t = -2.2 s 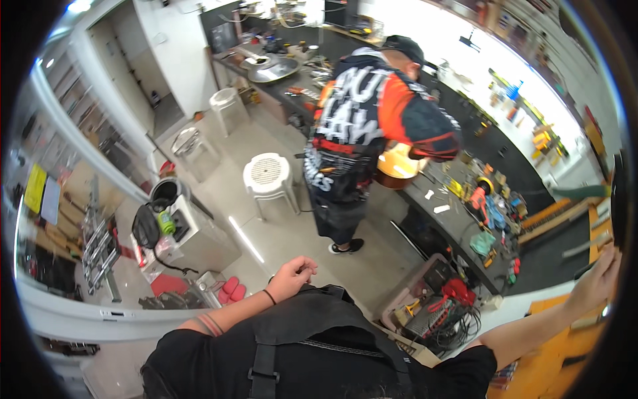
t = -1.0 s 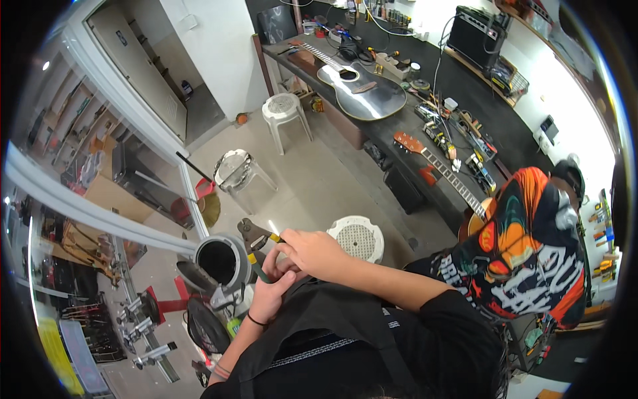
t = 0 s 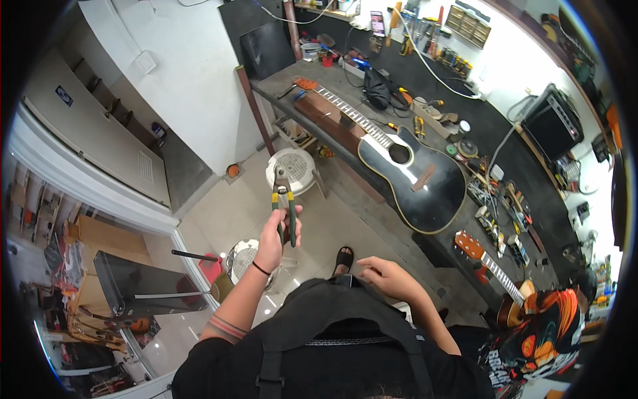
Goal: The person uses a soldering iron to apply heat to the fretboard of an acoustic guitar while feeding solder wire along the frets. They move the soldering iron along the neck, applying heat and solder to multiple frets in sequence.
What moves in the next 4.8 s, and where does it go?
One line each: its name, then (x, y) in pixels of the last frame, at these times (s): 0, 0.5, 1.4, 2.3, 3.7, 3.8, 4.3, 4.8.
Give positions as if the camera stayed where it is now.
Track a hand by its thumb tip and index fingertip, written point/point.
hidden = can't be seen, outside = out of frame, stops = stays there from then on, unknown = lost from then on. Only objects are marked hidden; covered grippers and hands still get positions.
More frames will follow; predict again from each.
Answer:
green and yellow handled cutters: (282, 197) (277, 130) (343, 100) hidden hidden hidden hidden hidden
left hand: (274, 207)/(301, 209) (263, 134)/(285, 145) (334, 96)/(343, 93) (373, 109)/(369, 108) outside outside outside (526, 389)/(525, 387)
right hand: (365, 271)/(359, 262) (358, 176)/(352, 172) (346, 194)/(348, 197) (384, 283)/(373, 289) outside outside unknown

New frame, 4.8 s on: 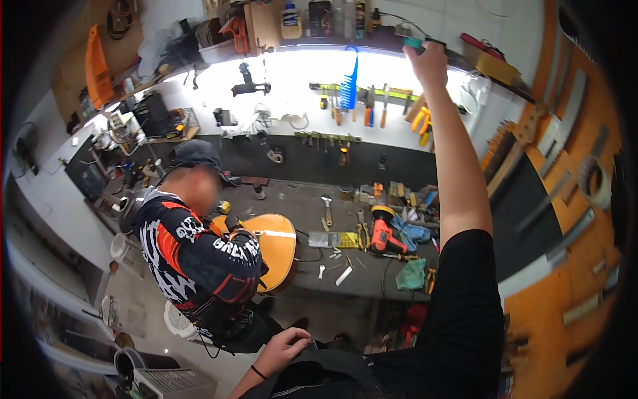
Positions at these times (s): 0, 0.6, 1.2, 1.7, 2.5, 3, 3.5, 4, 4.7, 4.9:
white spool of solder wire: hidden hidden hidden hidden (136, 346) (92, 302) (100, 266) (98, 216) (134, 192) (127, 191)
teal flux jar: (413, 44) hidden hidden (441, 91) (147, 382) (88, 340) (87, 279) (79, 234) (90, 212) (92, 212)
teal jar lid: (413, 41) hidden hidden hidden (142, 380) (85, 337) (85, 277) (78, 232) (90, 210) (92, 210)
left hand: (305, 341)/(306, 337) (296, 333)/(296, 331) (302, 330)/(304, 328) (293, 349)/(296, 346) (152, 387)/(139, 369) (91, 339)/(81, 334) (88, 280)/(86, 274) (79, 237)/(78, 230) (90, 214)/(89, 207) (93, 215)/(92, 207)
right hand: (407, 48)/(425, 41) (396, 28)/(412, 26) (398, 28)/(415, 25) (450, 75)/(434, 62) (138, 354)/(130, 344) (90, 310)/(89, 305) (97, 270)/(100, 267) (97, 218)/(99, 216) (135, 193)/(135, 187) (128, 188)/(128, 183)

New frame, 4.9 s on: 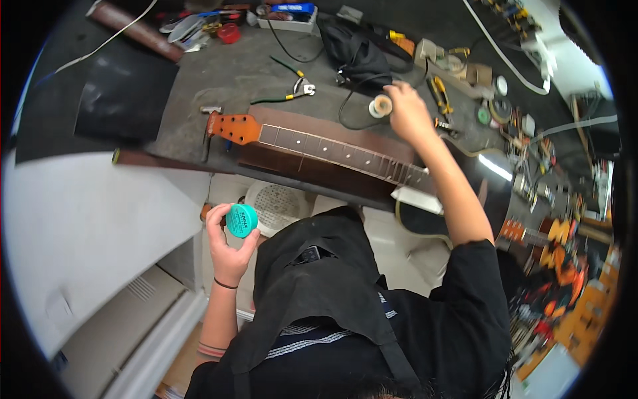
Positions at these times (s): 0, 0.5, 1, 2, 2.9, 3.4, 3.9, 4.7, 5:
teal flux jar: (242, 220) (207, 204) (331, 104) (357, 116) stops
teal jar lid: (240, 219) (208, 201) (332, 102) (358, 114) stops
black acoustic guitar: (439, 190) (439, 190) (439, 190) (439, 190) (439, 190) (449, 192) (447, 193) (450, 192) (451, 196)
wooden neck rest block: hidden hidden hidden hidden (344, 155) (356, 165) (362, 174) (357, 175) (363, 178)
white plastic stool: (276, 204) (270, 212) (314, 221) hidden hidden hidden hidden hidden hidden
left hand: (255, 231)/(230, 207) (214, 212)/(194, 184) (327, 115)/(344, 86) (332, 164)/(347, 128) (340, 158)/(333, 136) (359, 161)/(350, 152) (353, 170)/(356, 158) (350, 171)/(346, 161) (338, 180)/(339, 172)
right hand: (398, 104)/(388, 87) (257, 201)/(255, 192) (302, 209)/(305, 200) (405, 206)/(416, 196) (417, 224)/(421, 213) (411, 183)/(422, 161) (409, 189)/(417, 165) (412, 195)/(417, 173) (417, 196)/(414, 182)

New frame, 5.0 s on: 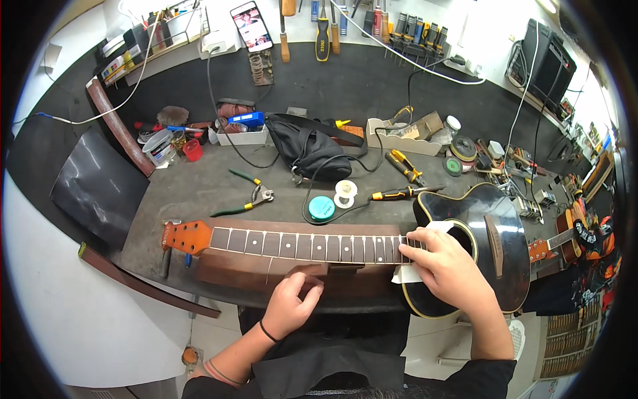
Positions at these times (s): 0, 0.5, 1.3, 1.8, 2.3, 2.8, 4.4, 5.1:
teal flux jar: (321, 209) (321, 209) (321, 209) (321, 209) (321, 209) (321, 209) (321, 209) (310, 183)
teal jar lid: (321, 206) (321, 206) (321, 206) (321, 206) (321, 206) (321, 206) (321, 206) (313, 178)
orange and black soldering iron: (403, 194) (403, 194) (403, 194) (403, 194) (412, 194) (407, 178) (238, 109) (268, 140)
left hand: (319, 289)/(318, 279) (304, 309)/(309, 303) (348, 139)/(345, 128) (314, 133)/(311, 129) (386, 200)/(383, 185) (388, 189)/(382, 180) (219, 122)/(232, 119) (287, 170)/(283, 164)
right hand: (419, 266)/(408, 249) (412, 280)/(408, 275) (509, 279)/(505, 269) (509, 316)/(504, 311) (524, 273)/(525, 270) (436, 278)/(452, 280) (457, 259)/(459, 256) (325, 198)/(303, 173)

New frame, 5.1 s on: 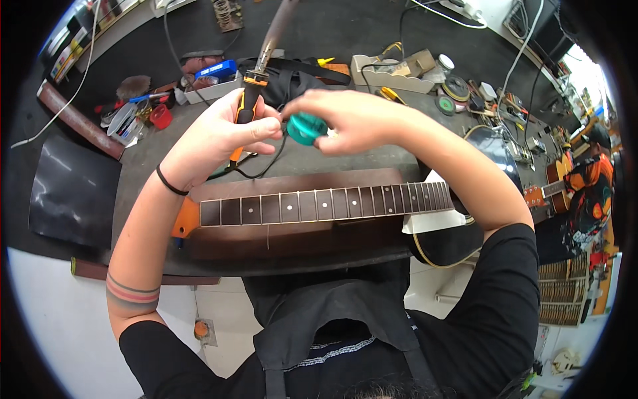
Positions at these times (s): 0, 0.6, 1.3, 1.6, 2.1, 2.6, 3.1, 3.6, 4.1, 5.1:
teal flux jar: (304, 130) (341, 107) (361, 93) (371, 96) (365, 96) (312, 115) (316, 110) (333, 121) (357, 126) (374, 153)
teal jar lid: (307, 124) (348, 100) (367, 87) (374, 83) (381, 60) (367, 137) (361, 158) hidden hidden hidden
orange and black soldering iron: (253, 86) (311, 73) (328, 61) (335, 67) (318, 68) (271, 84) (280, 76) (297, 80) (324, 79) (257, 66)
left hand: (278, 118)/(272, 112) (347, 112)/(334, 93) (357, 82)/(356, 83) (365, 72)/(377, 82) (362, 88)/(343, 85) (312, 131)/(285, 103) (312, 131)/(289, 99) (330, 144)/(306, 108) (355, 150)/(337, 106) (280, 105)/(258, 95)
right hand: (323, 145)/(294, 118) (354, 118)/(331, 76) (365, 89)/(352, 64) (376, 82)/(357, 67) (397, 43)/(369, 44) (379, 136)/(374, 128) (353, 159)/(369, 134) (379, 135)/(374, 113) (367, 158)/(347, 99) (348, 148)/(335, 121)

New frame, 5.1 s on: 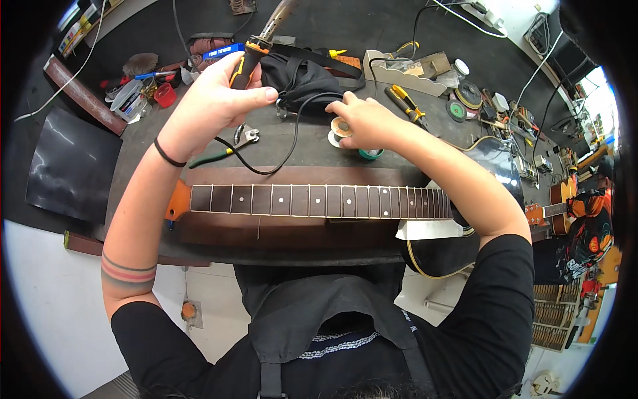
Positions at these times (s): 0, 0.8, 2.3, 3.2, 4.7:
white spool of solder wire: (341, 132) (346, 187) (307, 212) (306, 201) (310, 159)
orange and black soldering iron: (254, 53) (296, 111) (246, 152) (270, 142) (294, 108)
left hand: (278, 94)/(256, 83) (322, 219)/(321, 148) (298, 237)/(273, 178) (291, 226)/(284, 160) (275, 138)/(313, 123)
right hand: (347, 144)/(337, 114) (364, 192)/(359, 138) (310, 236)/(345, 213) (323, 231)/(317, 228) (314, 189)/(335, 166)

